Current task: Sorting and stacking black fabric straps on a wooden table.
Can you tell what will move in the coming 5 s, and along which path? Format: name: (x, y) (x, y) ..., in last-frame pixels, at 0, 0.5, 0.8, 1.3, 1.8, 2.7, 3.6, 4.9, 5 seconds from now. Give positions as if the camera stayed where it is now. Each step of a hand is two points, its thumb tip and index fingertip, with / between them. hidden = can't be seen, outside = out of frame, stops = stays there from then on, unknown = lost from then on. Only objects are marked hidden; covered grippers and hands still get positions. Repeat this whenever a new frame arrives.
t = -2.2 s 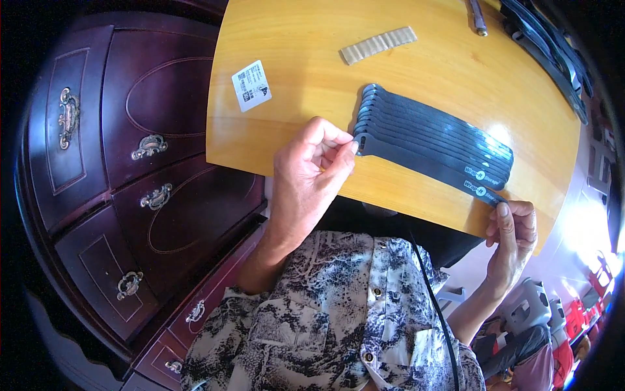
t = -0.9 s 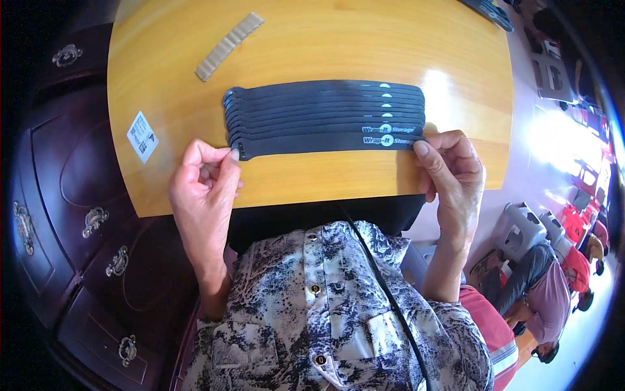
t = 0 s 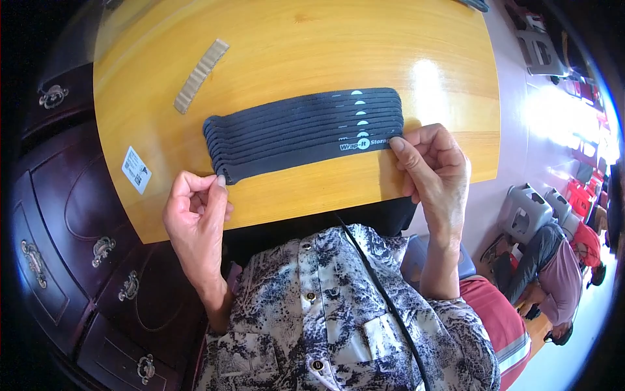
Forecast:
small cardboard strip: (200, 75) (200, 75) (200, 75) (200, 75) (200, 75) (203, 68) (209, 149) (173, 78) (173, 75)
left hand: (222, 179)/(215, 188) (221, 179)/(213, 188) (219, 179)/(213, 185) (274, 182)/(261, 185) (157, 180)/(157, 139) (193, 117)/(199, 70) (218, 177)/(203, 149) (181, 100)/(161, 65) (243, 120)/(209, 65)
right hand: (397, 141)/(403, 148) (395, 142)/(403, 148) (393, 137)/(402, 139) (347, 149)/(353, 159) (361, 148)/(363, 158) (295, 183)/(259, 127) (284, 176)/(251, 145) (290, 183)/(256, 153) (303, 176)/(275, 131)

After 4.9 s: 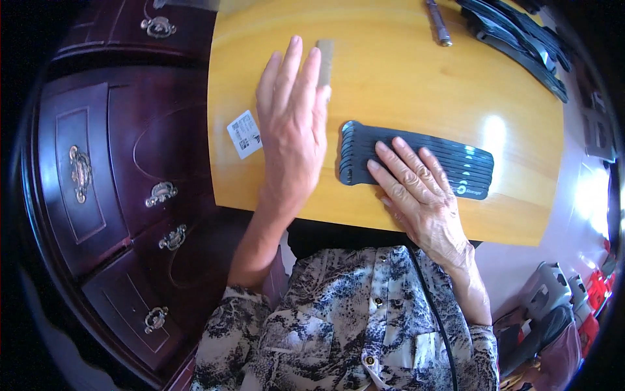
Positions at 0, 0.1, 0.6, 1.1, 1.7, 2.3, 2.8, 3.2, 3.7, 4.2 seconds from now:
sheet of overlapping black straps: (418, 159) (418, 159) (418, 159) (418, 159) (407, 154) (407, 152) (418, 181) (372, 192) (316, 189) (303, 188)
left hand: (323, 93)/(318, 54) (383, 135)/(371, 79) (414, 171)/(414, 112) (383, 183)/(408, 141) (407, 197)/(436, 183) (422, 188)/(438, 181) (392, 164)/(392, 118) (369, 177)/(409, 136) (340, 187)/(341, 181) (325, 191)/(324, 183)
right hand: (389, 199)/(374, 164) (405, 196)/(400, 154) (423, 187)/(426, 136) (466, 180)/(484, 143) (460, 173)/(474, 137) (466, 184)/(469, 179) (432, 248)/(435, 231) (360, 246)/(358, 245) (389, 148)/(387, 137) (381, 166)/(369, 125)

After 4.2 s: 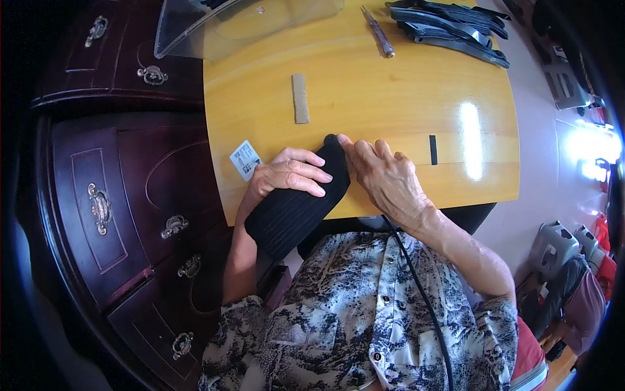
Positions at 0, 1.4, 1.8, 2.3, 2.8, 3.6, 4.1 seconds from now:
sheet of overlapping black straps: (301, 202) (303, 210) (429, 115) (437, 78) (389, 109) (323, 144) (327, 133)
left hand: (321, 200)/(319, 194) (320, 187)/(324, 167) (389, 135)/(386, 112) (357, 121)/(366, 119) (281, 114)/(314, 114) (232, 155)/(260, 153) (264, 159)/(272, 147)
right hand: (365, 172)/(348, 138) (402, 115)/(382, 70) (392, 167)/(395, 171) (404, 101)/(396, 123) (389, 110)/(384, 114) (412, 93)/(395, 111) (412, 81)/(405, 99)

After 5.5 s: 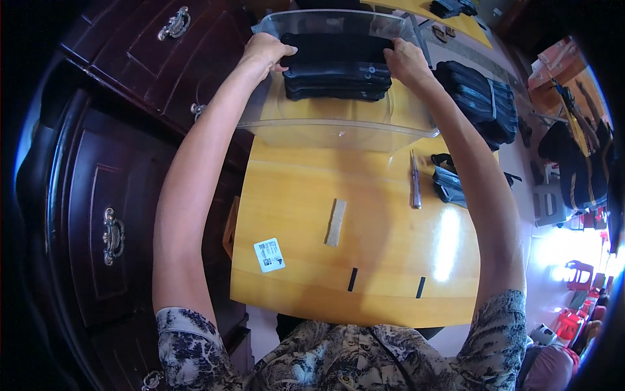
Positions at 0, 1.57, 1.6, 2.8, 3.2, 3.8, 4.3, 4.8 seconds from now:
narrow bunch of black straps: hidden (455, 196) (455, 196) (455, 196) (455, 196) (457, 185) (453, 183) (464, 183)
loose pile of black straps: (455, 183) (455, 183) (455, 183) (478, 188) (480, 195) (479, 188) (468, 180) (470, 177)
left hand: (297, 48)/(287, 51) (330, 61)/(329, 45) (329, 57)/(327, 42) (441, 198)/(434, 180) (449, 208)/(436, 176) (461, 201)/(440, 185) (433, 189)/(466, 165) (442, 181)/(475, 167)
right hand: (386, 50)/(391, 48) (459, 88)/(457, 87) (476, 105)/(473, 105) (433, 192)/(438, 176) (437, 191)/(439, 179) (468, 201)/(453, 193) (456, 202)/(447, 198) (464, 204)/(454, 207)

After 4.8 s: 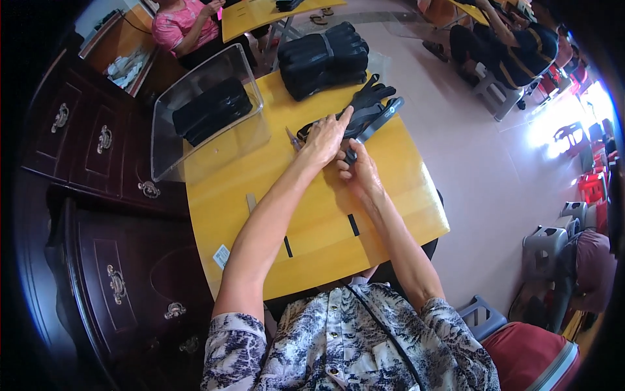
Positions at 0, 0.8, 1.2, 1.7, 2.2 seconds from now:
narrow bunch of black straps: (374, 125) (416, 208) (367, 196) (297, 226) (249, 264)
left hand: (331, 135)/(350, 105) (344, 136)/(348, 100) (357, 194)/(357, 168) (250, 221)/(268, 193) (218, 253)/(243, 231)
right hand: (352, 139)/(346, 147) (413, 256)/(398, 261) (358, 249)/(378, 238) (329, 324)/(341, 325) outside

